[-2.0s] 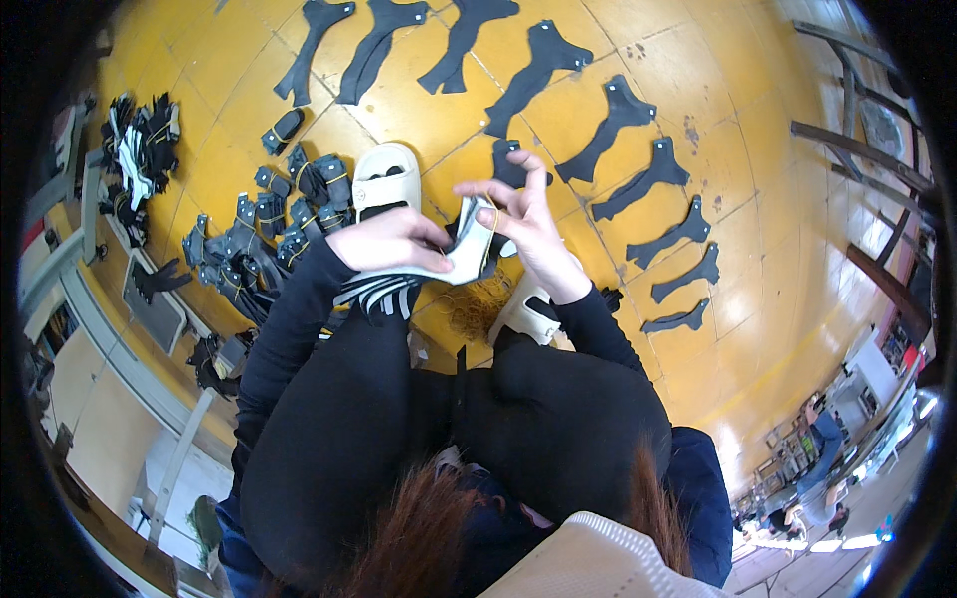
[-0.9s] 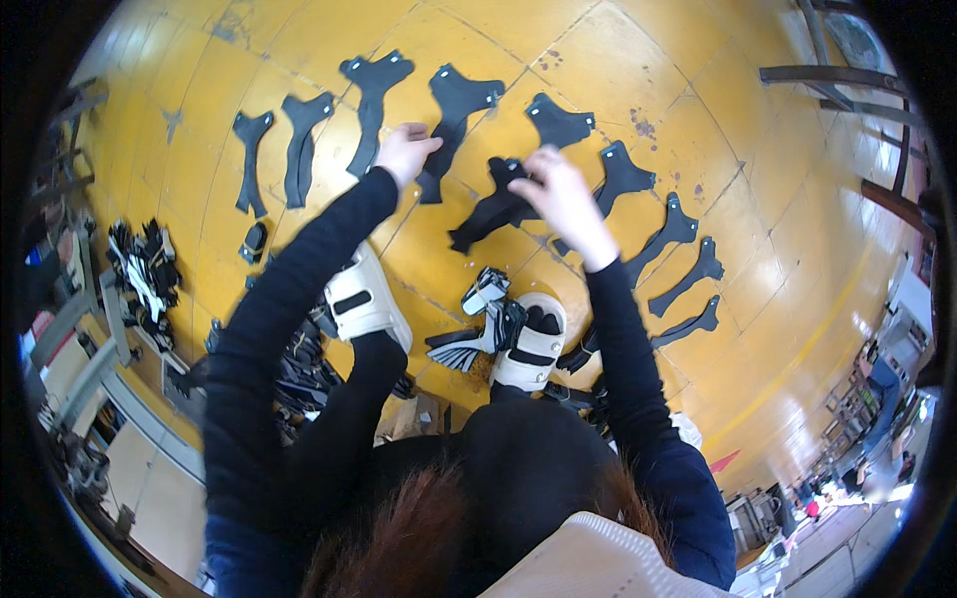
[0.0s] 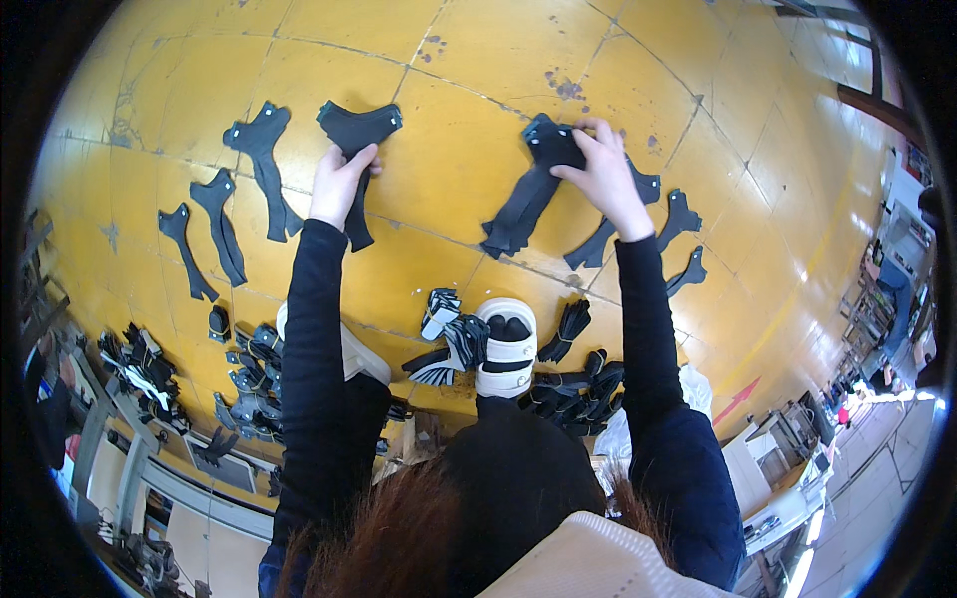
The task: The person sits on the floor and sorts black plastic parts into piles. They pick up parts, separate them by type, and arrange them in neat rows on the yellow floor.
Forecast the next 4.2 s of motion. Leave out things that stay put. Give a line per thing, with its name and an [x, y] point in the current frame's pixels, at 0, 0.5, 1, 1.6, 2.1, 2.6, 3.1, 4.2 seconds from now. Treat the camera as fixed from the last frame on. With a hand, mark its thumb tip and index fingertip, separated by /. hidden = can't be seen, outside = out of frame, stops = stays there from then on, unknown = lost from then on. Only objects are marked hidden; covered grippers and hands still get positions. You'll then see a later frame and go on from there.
stack of black-and-white Y-shaped pieces: [356, 147] [346, 149] [239, 152] [204, 194] [216, 183] [216, 211] [183, 231] [602, 352]
stack of black Y-shaped pieces: [535, 182] [629, 236] [663, 263] [684, 306] [670, 292] [394, 293] [338, 235] hidden
left hand: [372, 145]/[370, 146] [357, 151]/[349, 147] [251, 158]/[225, 159] [219, 198]/[213, 191] [247, 185]/[212, 192] [245, 215]/[231, 216] [204, 235]/[195, 240] [609, 301]/[675, 189]
right hand: [560, 171]/[574, 137] [629, 224]/[640, 198] [663, 252]/[671, 223] [694, 306]/[700, 277] [693, 287]/[697, 278] [575, 192]/[572, 131] [486, 172]/[489, 159] [626, 309]/[640, 295]

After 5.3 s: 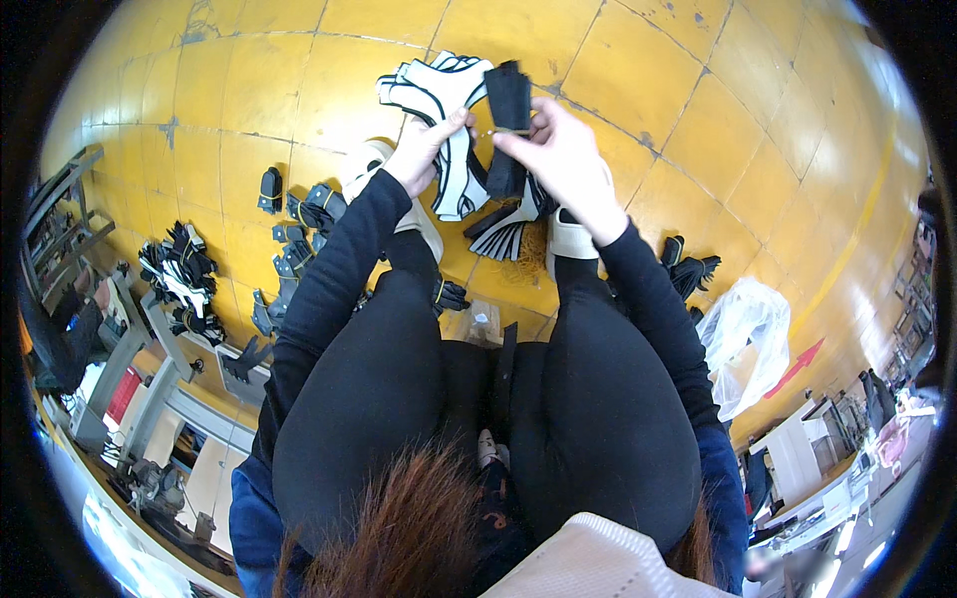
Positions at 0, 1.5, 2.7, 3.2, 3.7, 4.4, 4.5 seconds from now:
stack of black-and-white Y-shaped pieces: [444, 120] [449, 131] [490, 135] [511, 116] [469, 115] [446, 142] [453, 145]
banded bundle of black strips: [508, 127] [483, 173] [522, 162] [508, 157] [492, 151] [467, 165] [470, 165]
left hand: [461, 108]/[470, 116] [468, 174]/[476, 150] [505, 170]/[514, 157] [493, 184]/[500, 159] [489, 161]/[493, 128] [458, 173]/[446, 152] [461, 178]/[451, 153]
right hand: [501, 141]/[531, 113] [518, 151]/[510, 152] [524, 143]/[532, 113] [478, 248]/[424, 201] [523, 125]/[520, 83] [509, 234]/[504, 223] [509, 226]/[506, 218]

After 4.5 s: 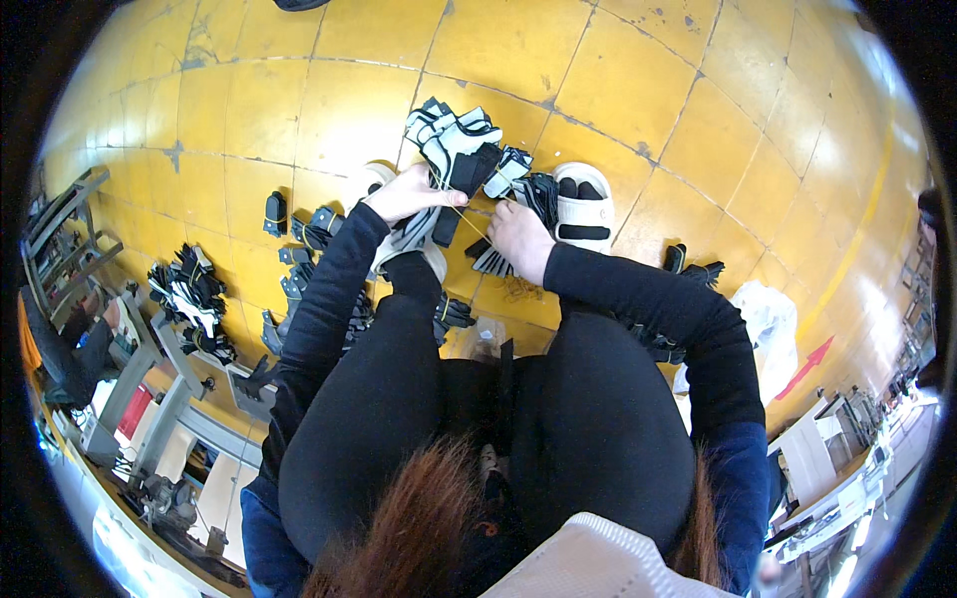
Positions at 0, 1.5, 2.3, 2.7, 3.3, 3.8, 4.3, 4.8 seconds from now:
stack of black-and-white Y-shaped pieces: [447, 160] [445, 175] [416, 176] [409, 154] [442, 132] [460, 150] [447, 154] [537, 183]
banded bundle of white-and-black curved pieces: [526, 209] [474, 198] hidden hidden hidden hidden hidden hidden
small banded bundle of grey pieces: [508, 172] hidden [503, 170] [496, 187] [486, 165] [456, 145] [433, 157] hidden
left hand: [457, 193]/[446, 168] [461, 221]/[452, 186] [407, 175]/[405, 170] [441, 167]/[426, 169] [468, 146]/[456, 143] [450, 163]/[460, 145] [438, 157]/[443, 154] [543, 212]/[537, 185]
right hand: [508, 236]/[505, 228] [571, 270]/[535, 238] [517, 180]/[509, 155] [501, 213]/[513, 195] [482, 189]/[502, 168] [463, 169]/[474, 149] [510, 176]/[505, 179] [623, 244]/[629, 249]

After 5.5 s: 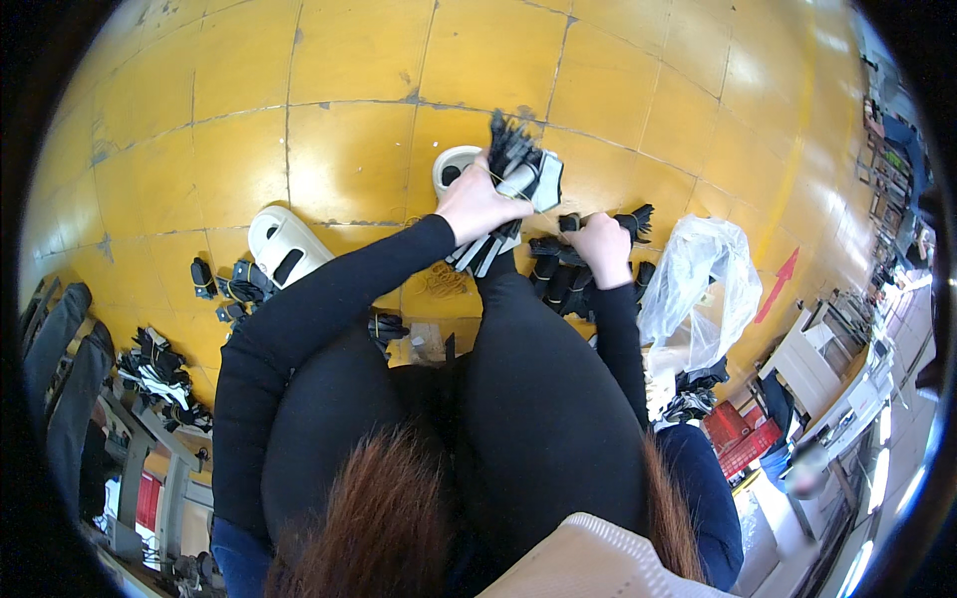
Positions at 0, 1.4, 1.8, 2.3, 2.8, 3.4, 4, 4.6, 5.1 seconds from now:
stack of black-and-white Y-shaped pieces: [511, 187] [345, 154] [358, 145] [365, 235] [378, 290] [322, 196] [255, 236] [284, 240] [342, 159]
small banded bundle of black pieces: [571, 224] [325, 165] [348, 172] [345, 276] hidden hidden hidden hidden hidden
yellow rubber band: hidden hidden hidden hidden hidden hidden hidden [365, 227] [370, 151]
left hand: [525, 207]/[486, 158] [335, 195]/[341, 152] [360, 212]/[368, 153] [333, 304]/[368, 230] [365, 318]/[380, 305] [301, 221]/[304, 198] [247, 290]/[255, 245] [270, 281]/[268, 236] [290, 179]/[320, 151]
right hand: [563, 236]/[582, 238] [627, 120]/[598, 80] [468, 103]/[494, 53] [360, 198]/[352, 150] [349, 267]/[350, 254] [403, 161]/[399, 159] [421, 220]/[419, 218] [400, 238]/[403, 228] [387, 140]/[400, 99]

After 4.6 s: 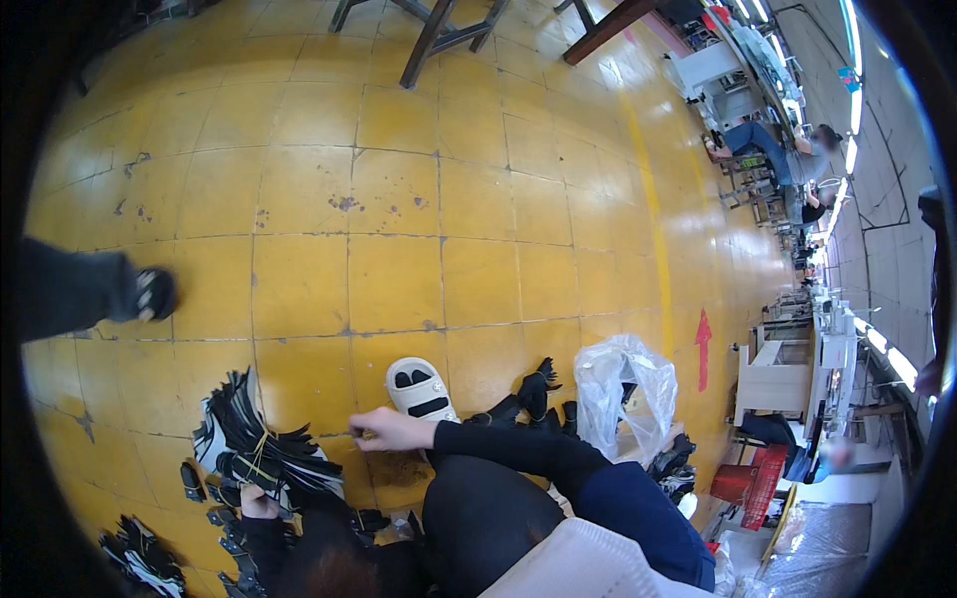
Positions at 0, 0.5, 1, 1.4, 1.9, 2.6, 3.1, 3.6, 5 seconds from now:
stack of black-and-white Y-shaped pieces: [266, 448] [312, 381] [352, 435] [276, 363] [314, 377] [320, 404] [224, 456] [230, 562] hidden
yellow rubber band: [332, 435] [333, 373] [344, 360] [354, 347] [365, 379] [326, 396] hidden hidden hidden
left hand: [259, 481]/[251, 445] [272, 396]/[291, 375] [357, 447]/[355, 407] [260, 379]/[273, 372] [305, 419]/[309, 379] [310, 417]/[314, 406] [215, 467]/[223, 455] [234, 569]/[237, 570] [206, 486]/[206, 464]
right hand: [361, 441]/[361, 433] [345, 365]/[346, 334] [357, 430]/[304, 350] [479, 323]/[449, 353] [374, 353]/[359, 310] [362, 384]/[350, 389] [432, 374]/[421, 368] [441, 372]/[429, 365] [569, 464]/[566, 457]

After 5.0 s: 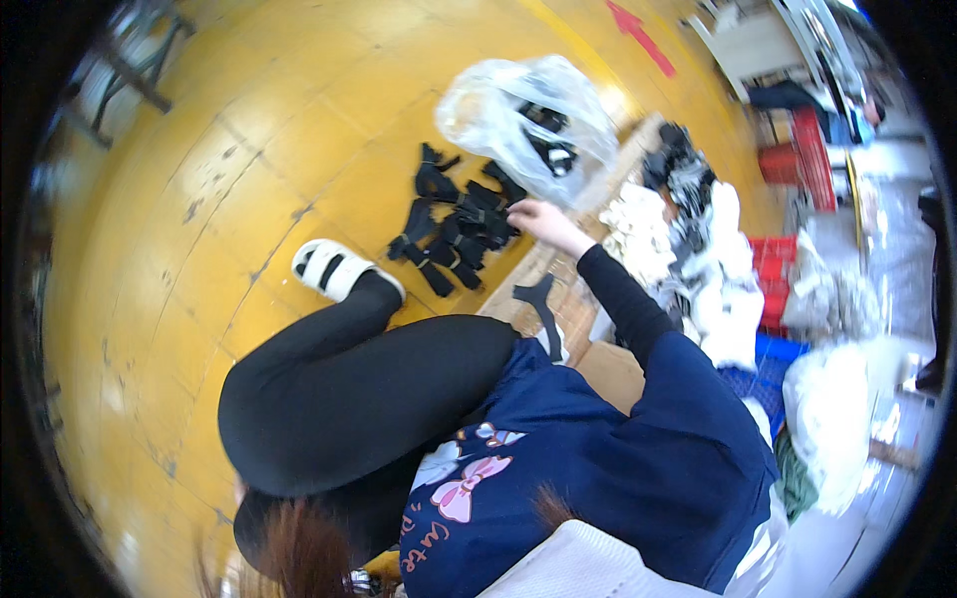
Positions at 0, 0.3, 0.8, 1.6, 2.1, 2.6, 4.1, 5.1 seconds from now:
thick bundle of black Y-shaped pieces: [688, 176] [688, 176] [688, 176] [707, 201] [375, 127] [162, 212] [153, 261] [151, 306]
left hand: [272, 473]/[267, 459] [173, 404]/[170, 387] [214, 411]/[209, 385] [239, 442]/[229, 410] [296, 278]/[206, 154] [189, 283]/[153, 238] [170, 277]/[116, 213] [81, 321]/[103, 247]
right hand: [511, 220]/[510, 215] [654, 231]/[653, 230] [673, 196]/[680, 201] [729, 207]/[724, 204] [447, 121]/[376, 80] [166, 226]/[136, 245] unknown

